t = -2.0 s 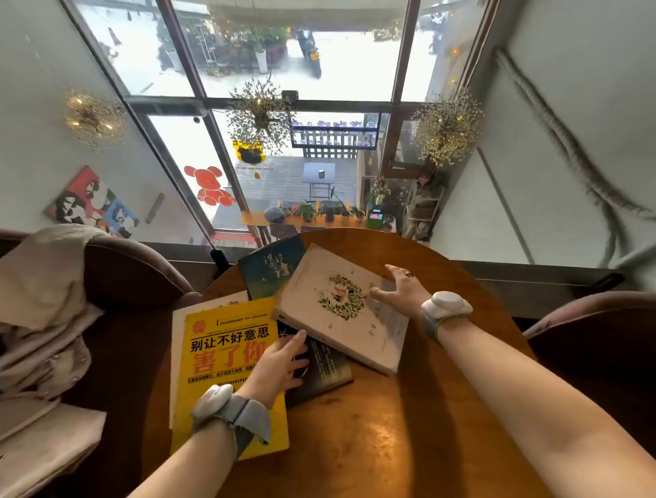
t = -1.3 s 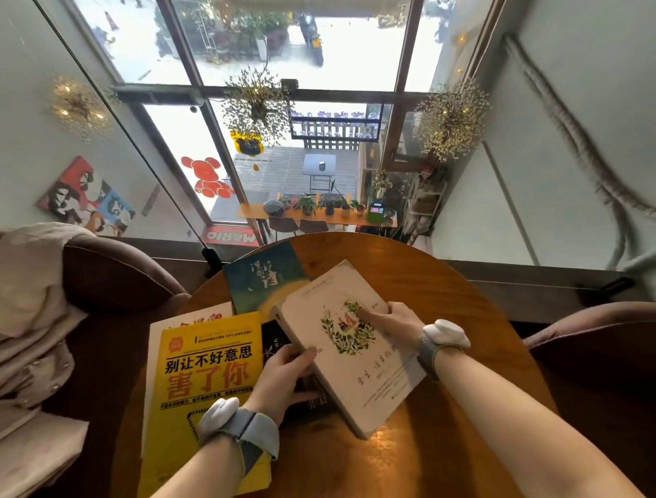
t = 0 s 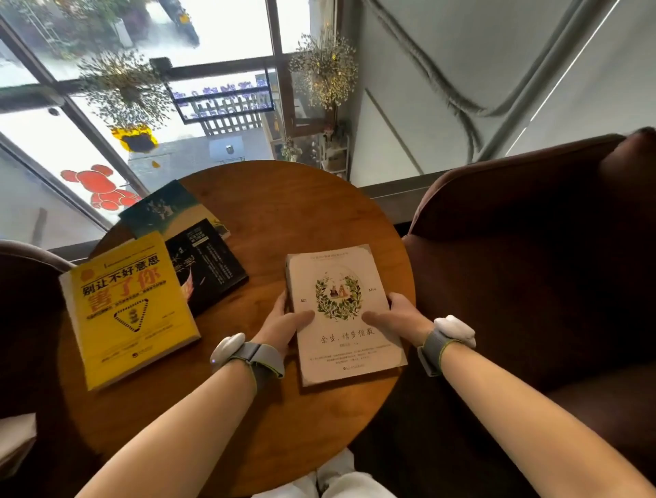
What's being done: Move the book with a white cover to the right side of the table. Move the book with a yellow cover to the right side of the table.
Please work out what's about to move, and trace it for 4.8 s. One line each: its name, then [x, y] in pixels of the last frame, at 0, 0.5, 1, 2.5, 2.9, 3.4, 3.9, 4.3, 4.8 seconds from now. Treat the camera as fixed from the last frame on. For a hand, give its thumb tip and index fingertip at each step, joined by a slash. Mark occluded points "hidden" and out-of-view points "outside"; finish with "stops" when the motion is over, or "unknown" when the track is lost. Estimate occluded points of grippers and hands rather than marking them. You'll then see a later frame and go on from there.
white book with green wreath cover: [343, 313] [343, 319] [335, 330] [335, 330] [335, 330] hidden hidden hidden hidden
yellow book: [132, 307] [132, 307] [132, 307] [199, 276] [296, 275] [337, 306] stops
left hand: [317, 317]/[290, 291] [324, 318]/[308, 302] [218, 303]/[218, 297] [157, 304]/[164, 313] [265, 306]/[265, 310] [308, 329]/[295, 328] [332, 393]/[314, 311] [324, 388]/[315, 315] [335, 385]/[312, 318]
right hand: [362, 318]/[370, 305] [361, 322]/[378, 304] [272, 300]/[278, 272] [233, 299]/[243, 280] [336, 304]/[340, 285] [373, 338]/[375, 325] [371, 380]/[373, 304] [377, 375]/[375, 307] [371, 384]/[368, 311]

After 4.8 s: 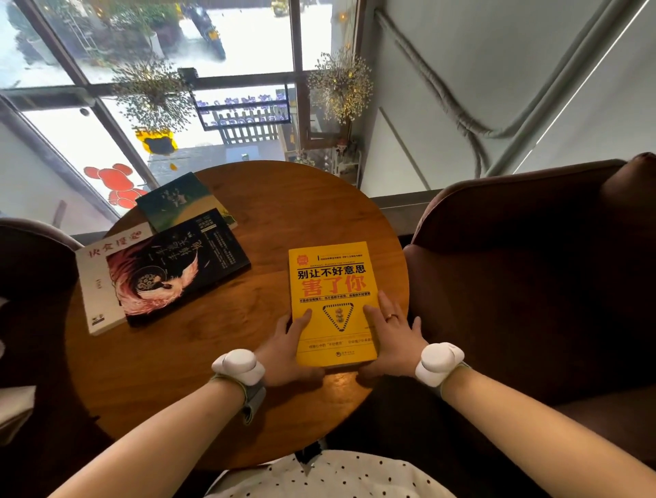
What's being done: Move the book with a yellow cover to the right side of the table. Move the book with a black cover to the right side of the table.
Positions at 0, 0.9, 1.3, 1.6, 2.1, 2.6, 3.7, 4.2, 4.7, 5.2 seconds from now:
yellow book: [332, 303] [344, 313] [344, 313] [344, 313] [344, 313] [344, 313] hidden hidden hidden hidden
black book with red phoenix cover: [178, 266] [178, 266] [170, 259] [179, 261] [173, 269] [213, 269] [348, 301] [339, 300] stops
left hand: [324, 369]/[308, 306] [139, 302]/[122, 299] [128, 300]/[117, 308] [135, 299]/[131, 312] [119, 293]/[127, 294] [185, 268]/[194, 264] [324, 280]/[298, 260] [322, 330]/[309, 276] [315, 373]/[322, 307] [310, 372]/[321, 309]
right hand: [359, 371]/[362, 303] [241, 261]/[258, 233] [217, 254]/[235, 242] [215, 226]/[233, 244] [219, 242]/[231, 251] [256, 273]/[266, 253] [372, 283]/[378, 287] [345, 308]/[373, 261] [366, 369]/[367, 294] [364, 365]/[367, 296]

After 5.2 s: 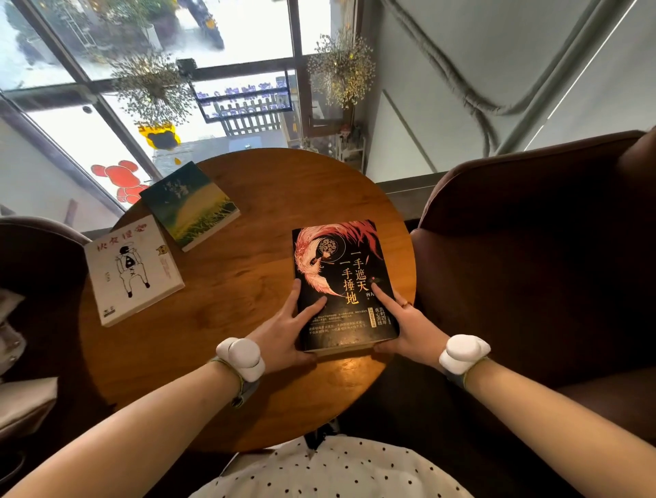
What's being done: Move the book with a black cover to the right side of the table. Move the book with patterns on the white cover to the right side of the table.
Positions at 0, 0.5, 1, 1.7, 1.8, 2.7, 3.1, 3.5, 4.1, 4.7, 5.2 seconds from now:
white book with cartoon figure cover: [132, 268] [132, 268] [132, 268] [132, 268] [143, 267] [158, 277] [154, 283] [208, 258] [323, 259] [339, 277] [338, 281]
left hand: [318, 356]/[326, 293] [320, 357]/[326, 296] [311, 337]/[306, 292] [110, 282]/[92, 276] [98, 280]/[80, 279] [85, 276]/[97, 298] [97, 290]/[108, 304] [158, 269]/[170, 284] [286, 270]/[283, 274] [318, 303]/[297, 266] [317, 355]/[308, 286]
right hand: [371, 348]/[372, 279] [371, 350]/[371, 282] [327, 304]/[325, 271] [186, 261]/[200, 232] [176, 261]/[193, 233] [156, 276]/[184, 266] [157, 291]/[169, 273] [224, 283]/[229, 254] [358, 296]/[357, 261] [369, 315]/[383, 264] [375, 342]/[366, 284]

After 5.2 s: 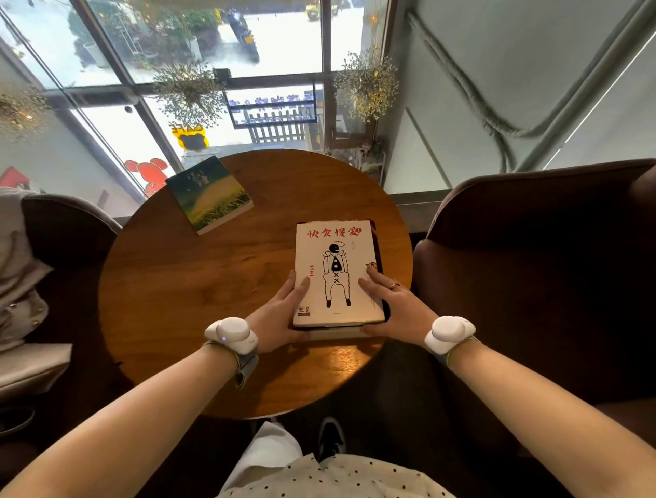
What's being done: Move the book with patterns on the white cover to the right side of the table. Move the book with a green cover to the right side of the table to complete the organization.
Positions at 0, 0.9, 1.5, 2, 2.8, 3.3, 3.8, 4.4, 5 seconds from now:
green book with yellow field cover: [209, 195] [209, 195] [209, 195] [209, 195] [209, 194] [206, 208] [224, 192] [315, 223] [340, 264]
left hand: [309, 335]/[307, 270] [306, 334]/[309, 280] [264, 259]/[264, 254] [173, 202]/[173, 203] [179, 200]/[188, 211] [194, 212]/[203, 221] [209, 202]/[218, 207] [296, 239]/[282, 235] [320, 288]/[307, 249]
right hand: [363, 328]/[361, 275] [369, 331]/[361, 281] [311, 265]/[311, 244] [260, 193]/[271, 177] [234, 194]/[244, 193] [229, 210]/[241, 219] [236, 187]/[249, 196] [328, 227]/[344, 224] [356, 280]/[382, 277]

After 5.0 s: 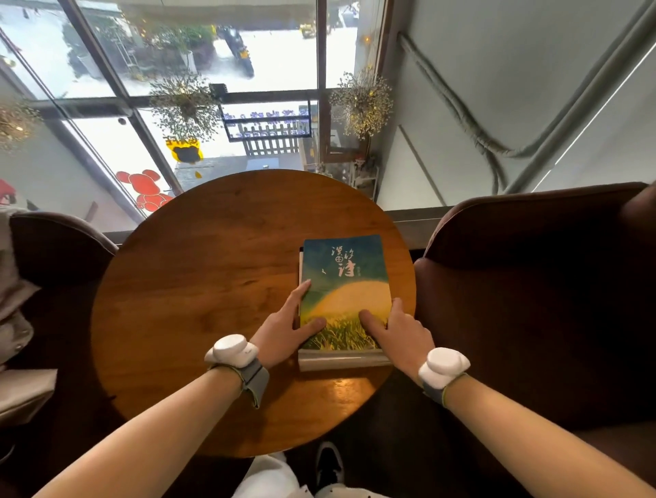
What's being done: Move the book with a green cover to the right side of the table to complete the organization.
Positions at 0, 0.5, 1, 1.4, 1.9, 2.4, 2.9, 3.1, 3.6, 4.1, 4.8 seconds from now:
green book with yellow field cover: [344, 293] [337, 296] [339, 299] [339, 299] [341, 299] [342, 299] [343, 299] [343, 299] [325, 301] [286, 313] [242, 319]
left hand: [326, 319]/[311, 278] [325, 363]/[310, 294] [317, 366]/[309, 301] [313, 365]/[308, 300] [316, 367]/[311, 302] [289, 346]/[292, 323] [327, 306]/[314, 321] [328, 309]/[316, 325] [306, 311]/[298, 328] [263, 327]/[262, 341] [216, 333]/[221, 346]
right hand: [362, 311]/[387, 306] [353, 362]/[358, 297] [365, 360]/[360, 297] [366, 363]/[360, 299] [369, 363]/[362, 300] [373, 378]/[392, 292] [366, 324]/[366, 331] [366, 324]/[368, 330] [347, 327]/[352, 333] [306, 338]/[316, 345] [259, 344]/[279, 349]

